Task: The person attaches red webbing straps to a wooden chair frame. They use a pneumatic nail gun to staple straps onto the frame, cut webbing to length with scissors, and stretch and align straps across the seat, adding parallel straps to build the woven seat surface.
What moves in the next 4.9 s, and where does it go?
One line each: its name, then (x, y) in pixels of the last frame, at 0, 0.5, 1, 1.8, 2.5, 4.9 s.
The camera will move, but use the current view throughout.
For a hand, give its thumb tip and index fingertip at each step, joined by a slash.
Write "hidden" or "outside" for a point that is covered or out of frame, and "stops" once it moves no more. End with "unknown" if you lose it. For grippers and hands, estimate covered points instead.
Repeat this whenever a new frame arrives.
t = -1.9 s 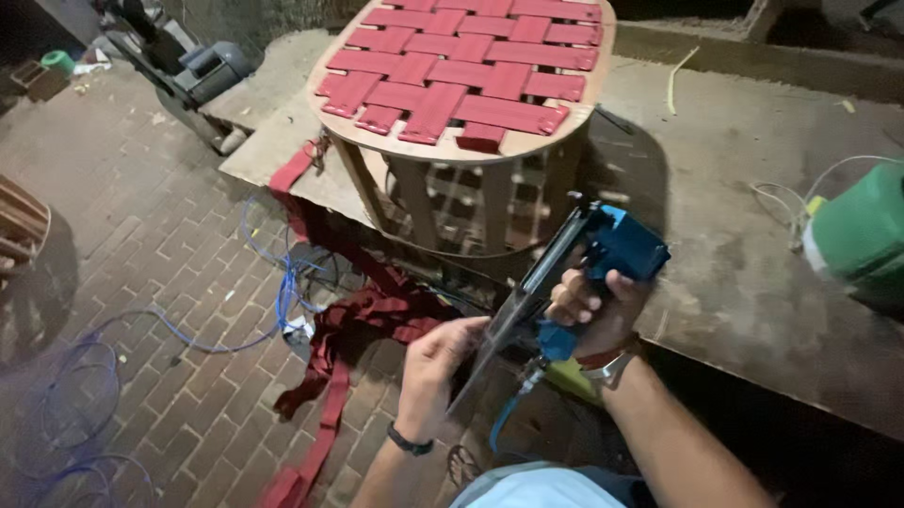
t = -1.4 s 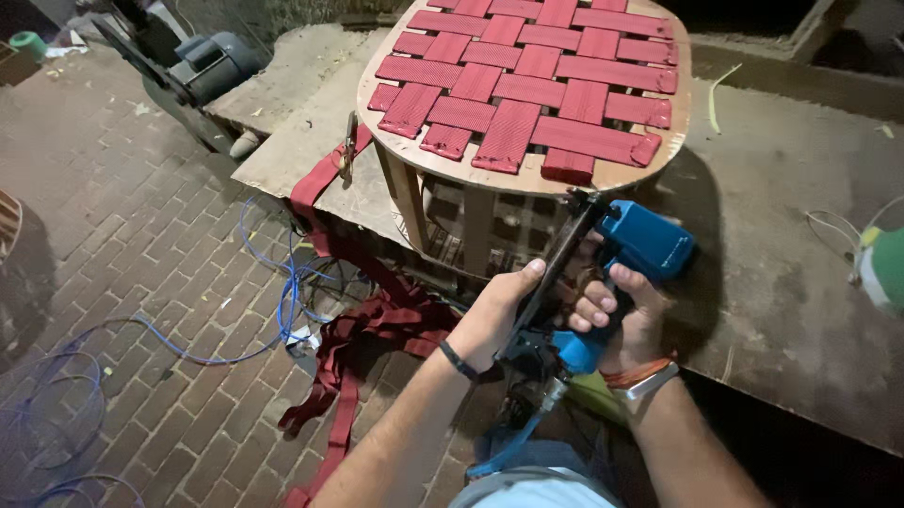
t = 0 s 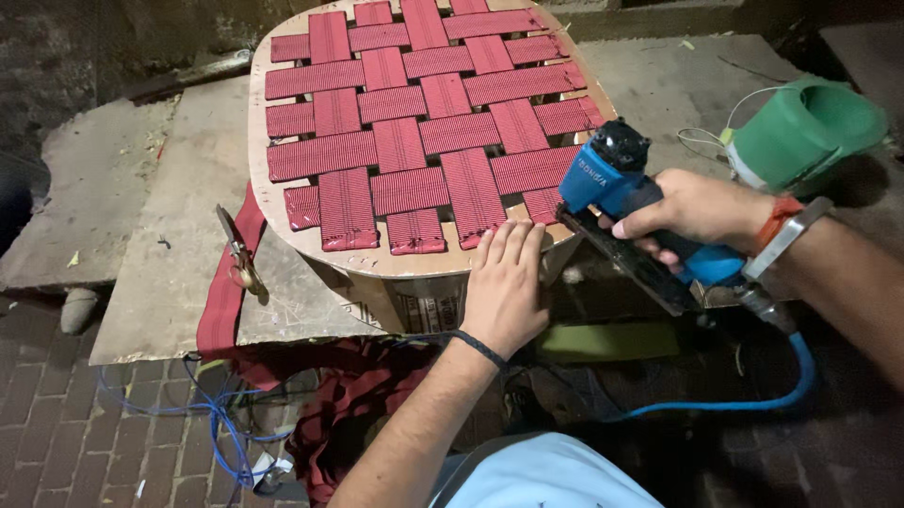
blue pneumatic nail gun: (638, 212) (607, 211) (652, 200) (657, 189) (665, 220) hidden
wooden stool with woven red seat: (431, 148) (431, 148) (431, 148) (431, 148) (424, 137) (437, 300)
left hand: (541, 297)/(536, 221) (498, 285)/(496, 232) (522, 294)/(514, 238) (506, 288)/(497, 224) (509, 255)/(493, 209) outside/(512, 505)
right hand: (613, 231)/(615, 234) (587, 233)/(607, 239) (630, 221)/(642, 230) (632, 205)/(648, 215) (657, 241)/(659, 207) (464, 343)/(478, 307)

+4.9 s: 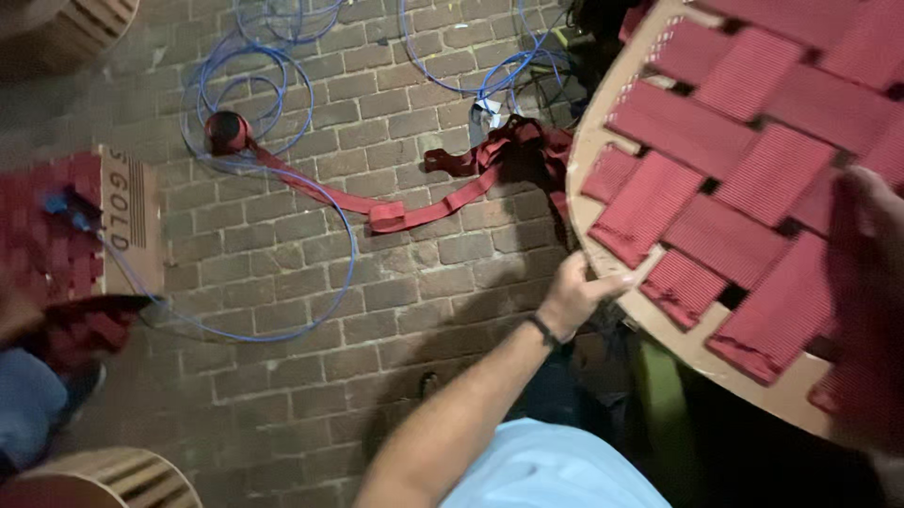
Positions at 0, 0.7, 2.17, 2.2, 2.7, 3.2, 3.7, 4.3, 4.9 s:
wooden stool with woven red seat: (763, 198) (443, 300) (449, 303) (449, 304) (445, 306) (442, 301) (432, 264) (398, 282) (492, 262)
left hand: (628, 277)/(624, 273) (361, 388)/(344, 367) (406, 385)/(399, 381) (407, 386)/(398, 381) (396, 386)/(380, 374) (449, 383)/(444, 383) (427, 377)/(425, 368) (241, 466)/(247, 437) (108, 234)/(118, 216)
right hand: (800, 192)/(847, 202) (446, 275)/(461, 268) (449, 318)/(455, 304) (449, 318)/(455, 304) (444, 322)/(450, 305) (449, 322)/(447, 302) (448, 332)/(451, 319) (398, 367)/(405, 354) (329, 177)/(335, 172)

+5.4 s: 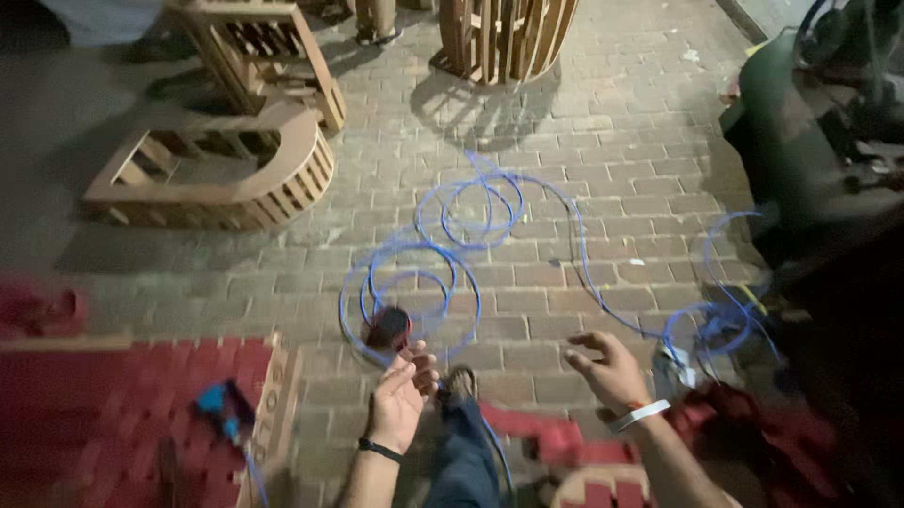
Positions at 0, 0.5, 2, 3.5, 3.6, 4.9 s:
curved slatted wooden chair back: (511, 35) (511, 35) (511, 35) (558, 50) (564, 32) (557, 60)
bare oval wooden seat frame: hidden (483, 33) (483, 33) (483, 33) (483, 33) (500, 43)
left hand: (408, 365)/(420, 344) (445, 167)/(457, 164) outside outside outside (442, 8)/(444, 12)
right hand: (571, 350)/(575, 337) (586, 221)/(587, 221) outside (578, 25)/(584, 33) (583, 26)/(589, 34) (498, 24)/(503, 31)

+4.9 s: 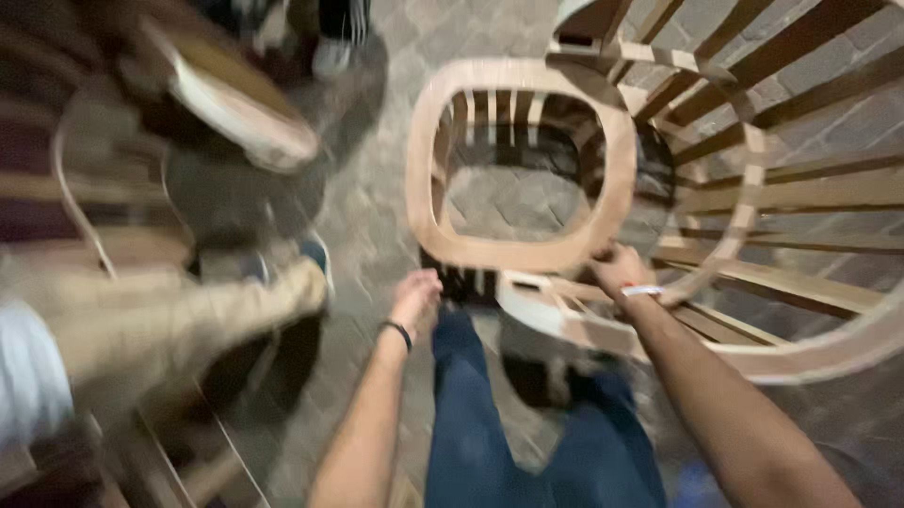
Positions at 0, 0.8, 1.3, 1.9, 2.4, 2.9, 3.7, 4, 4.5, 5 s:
bare oval wooden seat frame: (520, 169) (521, 193) (502, 178) (731, 325) outside outside outside outside hidden hidden
left hand: (434, 283)/(435, 273) (435, 212)/(416, 218) (358, 205)/(340, 203) (460, 187)/(467, 179) (898, 425)/(883, 410) outside outside outside outside unknown
right hand: (590, 260)/(598, 254) (614, 216)/(640, 216) (628, 216)/(682, 208) outside outside outside outside outside unknown

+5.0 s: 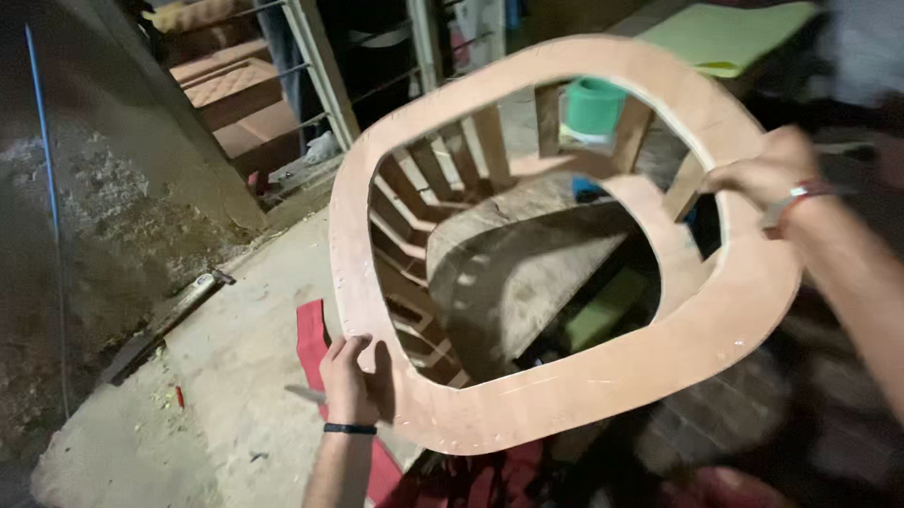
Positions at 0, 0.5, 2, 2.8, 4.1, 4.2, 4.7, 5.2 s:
bare oval wooden seat frame: (558, 243) (476, 220) (462, 206) (451, 180) (445, 184) stops
brass-handled scissors: (308, 395) (308, 395) (308, 395) (308, 395) (319, 386) (314, 394) (260, 421) (262, 412)
long red webbing strap: (316, 360) (316, 360) (316, 360) (316, 360) (316, 360) (316, 360) (316, 360) (360, 374)
left hand: (359, 337)/(362, 341) (370, 286)/(341, 292) (371, 268)/(345, 269) (394, 281)/(389, 270) (360, 405)/(327, 425) (360, 411)/(325, 434) (306, 443)/(265, 474) (371, 391)/(368, 396)
right hand: (710, 175)/(737, 162) (547, 162)/(563, 145) (486, 225)/(501, 229) (503, 206)/(501, 200) (437, 285)/(402, 256) (421, 295)/(387, 261) (427, 286)/(402, 260) (422, 275)/(405, 256)

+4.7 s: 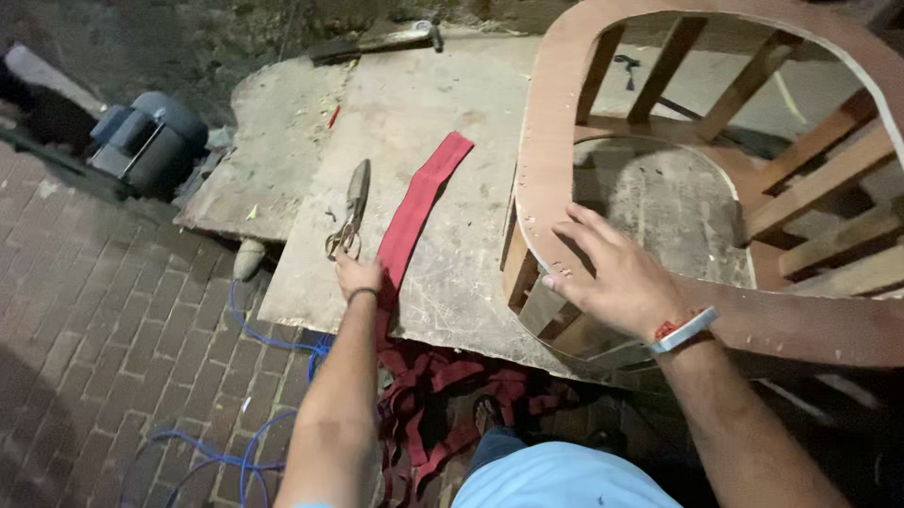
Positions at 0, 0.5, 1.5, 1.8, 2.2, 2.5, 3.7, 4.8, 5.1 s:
long red webbing strap: (410, 219) (432, 268) outside (837, 227) (846, 253) (826, 240) (743, 242) (789, 221) (785, 216)
left hand: (377, 253)/(339, 244) (432, 285)/(431, 281) outside (827, 74)/(822, 65) (836, 97)/(825, 90) (836, 75)/(828, 73) (763, 37)/(743, 38) (784, 36)/(760, 38) (777, 64)/(733, 53)
right hand: (546, 285)/(560, 226) (554, 271)/(567, 226) outside (847, 88)/(831, 71) (862, 98)/(886, 62) (857, 79)/(846, 82) outside/(892, 315) (879, 33)/(892, 42) (863, 32)/(874, 38)

